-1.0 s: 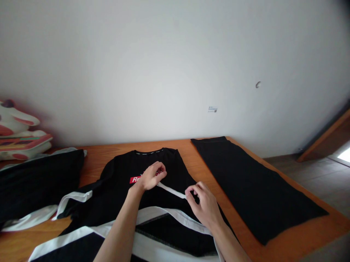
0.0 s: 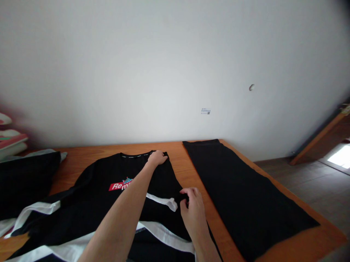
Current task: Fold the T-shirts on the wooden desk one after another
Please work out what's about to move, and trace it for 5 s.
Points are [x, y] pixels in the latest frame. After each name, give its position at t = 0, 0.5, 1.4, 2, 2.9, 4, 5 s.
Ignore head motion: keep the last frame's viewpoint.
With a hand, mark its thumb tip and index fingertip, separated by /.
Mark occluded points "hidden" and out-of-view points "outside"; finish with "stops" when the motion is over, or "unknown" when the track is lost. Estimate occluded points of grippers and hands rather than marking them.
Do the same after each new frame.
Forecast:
black T-shirt with white trim and red logo: [127, 215] [130, 214] [131, 220] [127, 217] [125, 214] [120, 220] [105, 226]
left hand: [167, 156]/[164, 158] [165, 161]/[158, 160] [146, 185]/[148, 175] [170, 166]/[167, 159] [171, 166]/[169, 159] [147, 195]/[152, 182] [66, 186]/[83, 185]
right hand: [187, 200]/[181, 194] [185, 200]/[177, 191] [185, 199]/[179, 197] [180, 208]/[171, 201] [175, 194]/[176, 200] [171, 200]/[175, 201] [111, 177]/[115, 185]

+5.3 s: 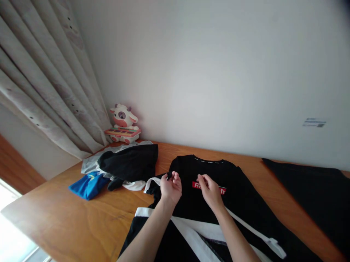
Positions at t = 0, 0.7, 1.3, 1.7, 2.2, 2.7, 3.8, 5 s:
left hand: [170, 174]/[173, 172] [199, 178]/[198, 188] [171, 170]/[168, 174] [180, 191]/[176, 182] [181, 177]/[183, 175] [190, 175]/[188, 169] [190, 181]/[189, 172] [205, 195]/[208, 183]
right hand: [198, 175]/[198, 183] [191, 186]/[186, 177] [188, 184]/[183, 182] [198, 177]/[195, 173] [199, 178]/[199, 172] [202, 182]/[199, 174] [204, 183]/[200, 176] [227, 201]/[219, 197]

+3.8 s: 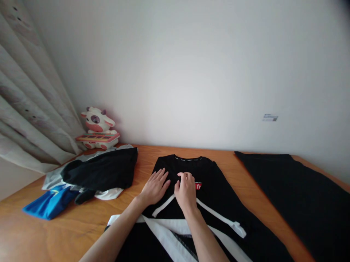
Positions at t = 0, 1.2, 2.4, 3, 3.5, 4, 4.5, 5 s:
left hand: [169, 182]/[169, 173] [181, 193]/[184, 181] [180, 192]/[183, 181] [180, 192]/[183, 183] [196, 204]/[203, 199] [198, 205]/[203, 196] [194, 200]/[200, 198] [195, 205]/[202, 199]
right hand: [181, 181]/[177, 175] [201, 196]/[194, 193] [237, 225]/[229, 219] [224, 195]/[220, 197] [213, 165]/[206, 164] [220, 163]/[214, 163] [216, 162]/[215, 162] [204, 163]/[209, 159]

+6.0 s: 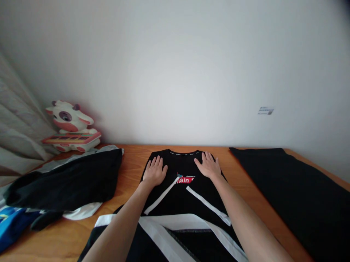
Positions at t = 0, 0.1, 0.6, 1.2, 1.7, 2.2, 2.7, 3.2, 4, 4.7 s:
black T-shirt with white trim and red logo: [178, 211] [179, 207] [178, 200] [180, 210] [180, 208] [177, 208] [180, 215] [183, 214] stops
left hand: [166, 165]/[162, 158] [167, 163]/[163, 156] [167, 160]/[163, 154] [168, 172]/[166, 167] [168, 172]/[167, 167] [162, 200]/[163, 190] [161, 209]/[165, 202] [162, 205]/[166, 202] [150, 199]/[154, 196] [146, 202]/[154, 198]
right hand: [196, 158]/[204, 153] [196, 156]/[204, 151] [198, 158]/[199, 154] [193, 172]/[201, 163] [192, 170]/[200, 161] [195, 171]/[196, 172] [210, 204]/[210, 198] [253, 247]/[231, 208] [261, 226]/[250, 225] [259, 211]/[258, 214]

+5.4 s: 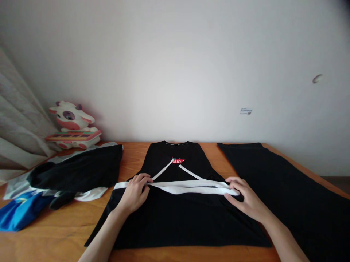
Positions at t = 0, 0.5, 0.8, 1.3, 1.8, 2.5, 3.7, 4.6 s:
left hand: [146, 185]/[152, 183] [153, 184]/[153, 183] [153, 182]/[152, 183] [152, 182]/[152, 183] [147, 179]/[146, 179] [130, 176]/[125, 180] [117, 184]/[121, 178] [122, 186]/[123, 186]
right hand: [226, 194]/[230, 194] [230, 184]/[231, 187] [232, 184]/[234, 187] [230, 183]/[235, 188] [230, 181]/[234, 180] [231, 180]/[233, 177] [234, 184]/[235, 189] [232, 184]/[230, 177]

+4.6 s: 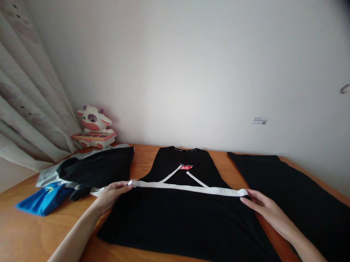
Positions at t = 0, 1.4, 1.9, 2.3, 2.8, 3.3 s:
black T-shirt with white trim and red logo: [185, 199] [184, 196] [182, 203] [180, 210] [179, 219] [182, 217]
left hand: [133, 186]/[133, 186] [116, 224]/[105, 230] unknown
right hand: [244, 197]/[242, 190] [261, 242]/[270, 253] unknown

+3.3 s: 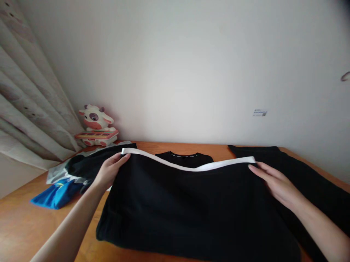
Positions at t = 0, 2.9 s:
right hand: [250, 169]/[245, 166] [253, 218]/[253, 211]

